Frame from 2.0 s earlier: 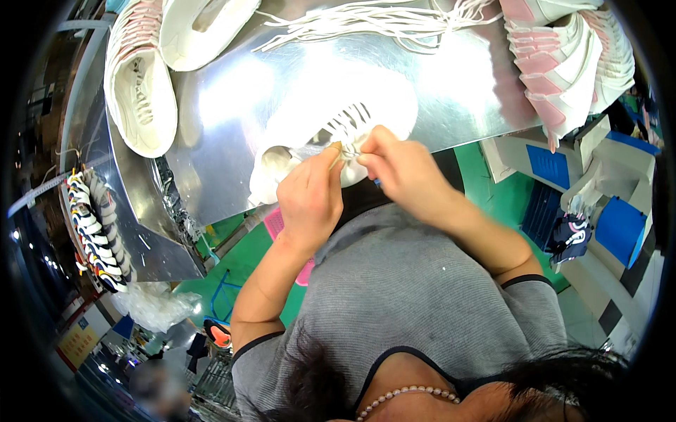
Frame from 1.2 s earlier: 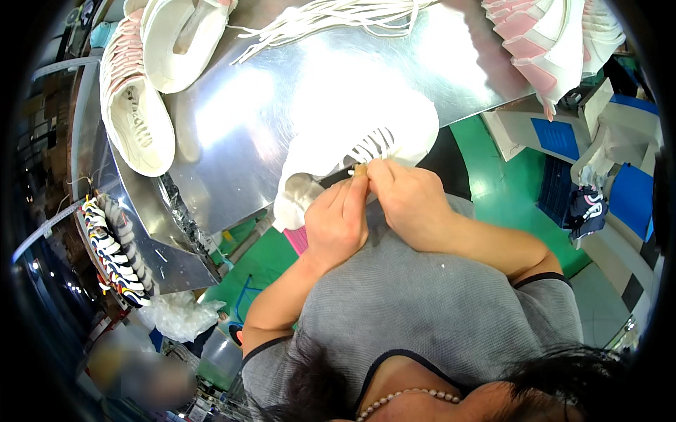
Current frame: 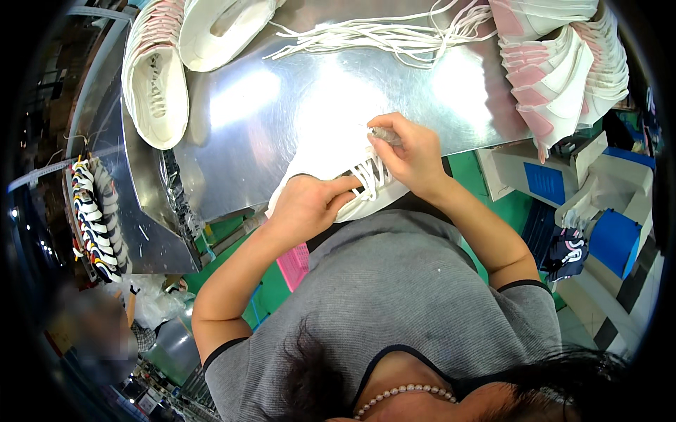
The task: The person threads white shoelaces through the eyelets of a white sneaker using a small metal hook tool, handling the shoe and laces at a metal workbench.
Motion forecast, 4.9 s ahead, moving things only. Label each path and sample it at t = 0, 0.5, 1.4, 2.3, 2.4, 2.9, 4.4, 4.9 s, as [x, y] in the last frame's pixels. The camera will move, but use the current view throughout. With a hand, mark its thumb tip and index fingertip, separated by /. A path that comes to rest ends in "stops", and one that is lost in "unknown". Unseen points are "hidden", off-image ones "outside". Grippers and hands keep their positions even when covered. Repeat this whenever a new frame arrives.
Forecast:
white sneaker upper: [343, 172] [342, 169] [336, 173] [343, 164] [341, 165] [164, 152] [162, 94] [162, 94]
white sneaker upper: [225, 26] [225, 26] [225, 26] [225, 26] [225, 26] [225, 26] [256, 162] [284, 141]
small metal hook tool: [384, 135] [397, 126] [367, 144] [405, 110] [408, 108] [355, 73] hidden hidden
white shoelace: hidden hidden hidden hidden hidden hidden [372, 193] [318, 145]
white shoelace: [369, 177] [369, 167] [352, 161] [369, 157] [367, 160] hidden hidden hidden
left hand: [346, 197]/[357, 187] [336, 196]/[338, 176] [328, 185]/[342, 165] [299, 199]/[300, 179] [299, 218]/[283, 202] [188, 123]/[172, 109] [259, 172]/[257, 158] [290, 120]/[312, 126]
right hand: [372, 138]/[372, 124] [377, 132]/[379, 121] [362, 153]/[362, 144] [390, 113]/[386, 106] [391, 110]/[386, 105] [335, 76]/[338, 73] [582, 104]/[570, 82] [310, 122]/[315, 105]

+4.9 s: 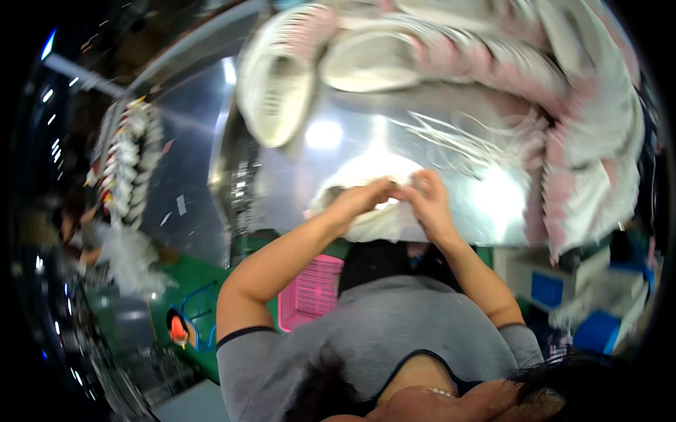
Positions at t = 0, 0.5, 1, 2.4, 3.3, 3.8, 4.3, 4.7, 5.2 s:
white sneaker upper: [370, 195] [381, 203] [385, 205] [389, 158] [397, 193] [403, 192] [405, 199] [402, 211] [404, 194]
small metal hook tool: hidden [427, 214] [427, 214] [431, 226] [442, 188] [451, 205] [481, 202] [506, 200] [478, 187]
white shoelace: [399, 211] [413, 221] [418, 225] [409, 183] [428, 187] [429, 200] [424, 203] [431, 239] [427, 233]
left hand: [388, 182]/[396, 193] [402, 205]/[405, 196] [405, 204]/[408, 195] [394, 185]/[399, 170] [413, 206]/[409, 196] [416, 201]/[410, 198] [415, 215]/[416, 204] [399, 241]/[414, 234] [415, 212]/[414, 210]
right hand: [404, 191]/[411, 179] [416, 218]/[427, 202] [430, 217]/[428, 215] [418, 234]/[419, 235] [423, 187]/[424, 176] [445, 203]/[447, 201] [422, 213]/[429, 210] [474, 208]/[471, 196] [456, 189]/[463, 174]

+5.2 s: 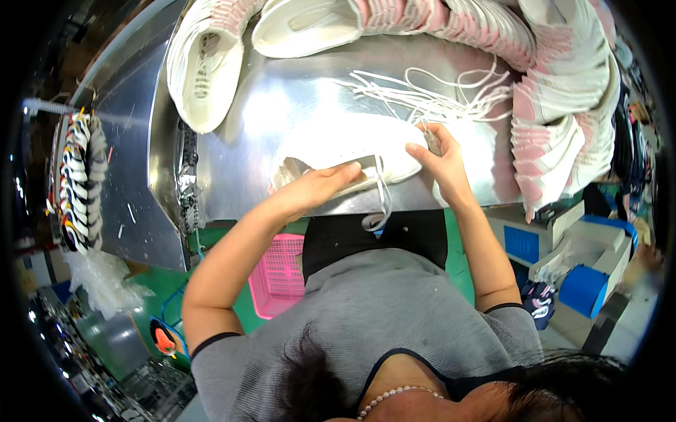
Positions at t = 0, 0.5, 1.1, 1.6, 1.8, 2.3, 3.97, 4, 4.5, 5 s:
white sneaker upper: [349, 156] [349, 153] [374, 149] [374, 159] [374, 162] [376, 164] [372, 158] [372, 159] [382, 158] [384, 165]
small metal hook tool: [431, 139] [427, 146] [454, 154] [444, 151] [416, 164] [425, 158] [415, 141] [415, 142] [425, 159] hidden
white shoelace: [380, 195] [379, 190] [287, 153] [385, 148] [370, 153] [371, 156] [399, 161] [400, 161] [406, 174] hidden
left hand: [362, 175]/[362, 173] [370, 155]/[372, 146] [168, 165]/[164, 163] [340, 151]/[340, 147] [342, 149]/[343, 148] [322, 142]/[328, 140] [387, 133]/[384, 148] [388, 135]/[385, 147] [389, 153]/[381, 143] [394, 165]/[393, 157]
right hand: [406, 143]/[412, 127] [408, 146]/[414, 147] [432, 148]/[434, 144] [427, 150]/[440, 141] [406, 163]/[413, 146] [407, 165]/[408, 149] [399, 146]/[402, 130] [399, 147]/[403, 130] [420, 160]/[422, 152] [404, 164]/[408, 160]

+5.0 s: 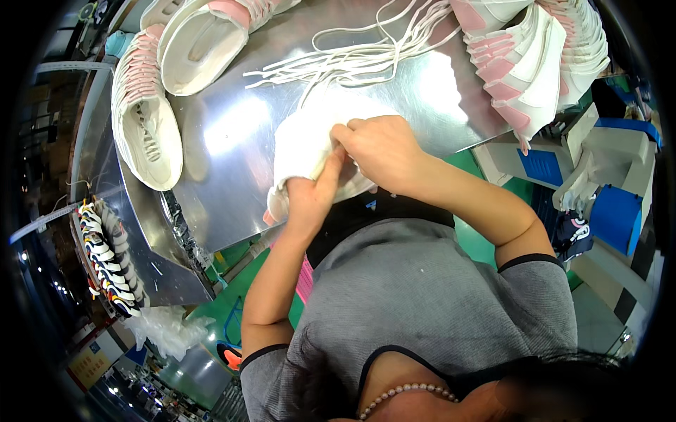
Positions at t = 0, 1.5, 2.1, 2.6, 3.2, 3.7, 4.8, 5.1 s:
white sneaker upper: [322, 153] [315, 159] [324, 160] [319, 166] [312, 181] [309, 175] [320, 160] [326, 139]
small metal hook tool: hidden [370, 173] [374, 175] [354, 165] [345, 148] [347, 166] [393, 148] [390, 171]
white shoelace: hidden [342, 156] [348, 163] [353, 185] [343, 183] [338, 183] [341, 160] [354, 145]
left hand: [332, 149]/[332, 138] [331, 174]/[317, 169] [340, 185]/[325, 177] [349, 196]/[337, 196] [334, 179]/[300, 156] [322, 177]/[300, 166] [335, 189]/[320, 178] [344, 182]/[332, 176]
right hand: [343, 143]/[347, 136] [364, 176]/[366, 166] [371, 177]/[374, 165] [350, 179]/[339, 169] [330, 164]/[329, 161] [344, 171]/[350, 163] [381, 151]/[381, 150] [369, 179]/[368, 179]

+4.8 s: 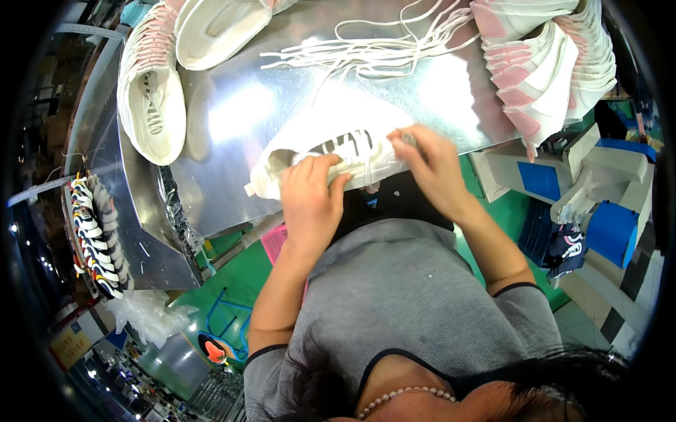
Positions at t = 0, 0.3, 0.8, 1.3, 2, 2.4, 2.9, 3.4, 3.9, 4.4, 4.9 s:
white sneaker upper: [333, 146] [341, 124] [325, 136] [321, 134] [328, 138] [330, 138] [332, 143] [324, 149] [319, 157] stops
small metal hook tool: [408, 140] [402, 164] [383, 123] [385, 120] [367, 154] [369, 170] [387, 85] [374, 120] [358, 129] [379, 137] [365, 141]
white shoelace: [354, 148] [368, 135] [350, 129] [353, 125] [348, 137] [358, 152] [359, 155] [354, 151] [351, 157] stops
left hand: [344, 176]/[331, 164] [356, 169]/[345, 160] [344, 158]/[338, 141] [356, 152]/[340, 146] [357, 168]/[347, 163] [344, 173]/[345, 171] [348, 178]/[347, 174] [339, 157]/[316, 127] [345, 145]/[324, 130] [344, 150]/[326, 132] [342, 149]/[320, 130]
right hand: [395, 142]/[394, 141] [380, 170]/[378, 170] [360, 133]/[357, 126] [372, 127]/[376, 111] [362, 155]/[369, 152] [381, 162]/[366, 146] [367, 79]/[355, 62] [352, 128]/[345, 121] [344, 136]/[340, 128] [372, 139]/[380, 136] [366, 147]/[370, 141]

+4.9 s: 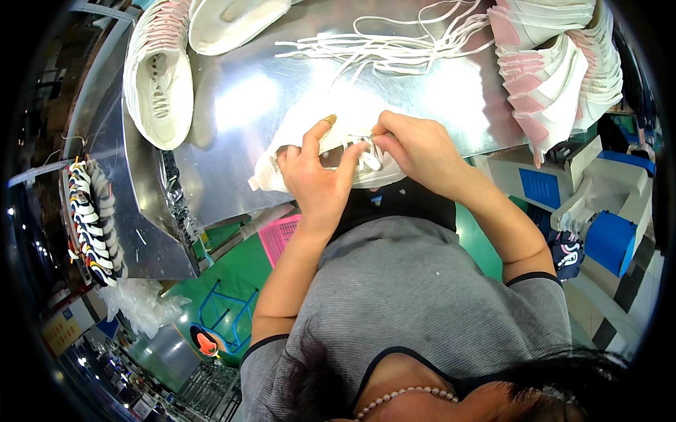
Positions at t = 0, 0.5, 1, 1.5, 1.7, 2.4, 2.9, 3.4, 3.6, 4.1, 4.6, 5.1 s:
white sneaker upper: [333, 148] [332, 146] [336, 145] [337, 142] [337, 144] [350, 133] [348, 135] [352, 127] [353, 129] [364, 135] [359, 155] [357, 159]
small metal hook tool: [378, 136] [380, 134] [410, 120] [384, 159] [369, 153] [369, 175] [377, 181] [387, 161] [378, 162] [389, 140] [401, 118] [397, 140]
white shoelace: [368, 152] [367, 151] [361, 147] [359, 141] [356, 148] [374, 130] [372, 130] [366, 125] [365, 128] [372, 137] [384, 161] [383, 168]
left hand: [354, 143]/[333, 122] [351, 142]/[332, 123] [341, 144]/[326, 116] [348, 139]/[331, 111] [352, 140]/[338, 114] [346, 137]/[342, 111] [354, 159]/[339, 141] [352, 157]/[340, 142] [355, 163]/[348, 149] [361, 178]/[361, 161] [361, 199]/[361, 183] [362, 186]/[366, 185]
right hand: [378, 142]/[383, 136] [377, 136]/[381, 133] [387, 130]/[390, 122] [379, 148]/[365, 131] [374, 148]/[358, 136] [376, 156]/[363, 147] [383, 173]/[360, 147] [381, 168]/[389, 160] [376, 165]/[382, 164] [369, 169]/[377, 167] [393, 123]/[397, 112] [385, 144]/[388, 137]

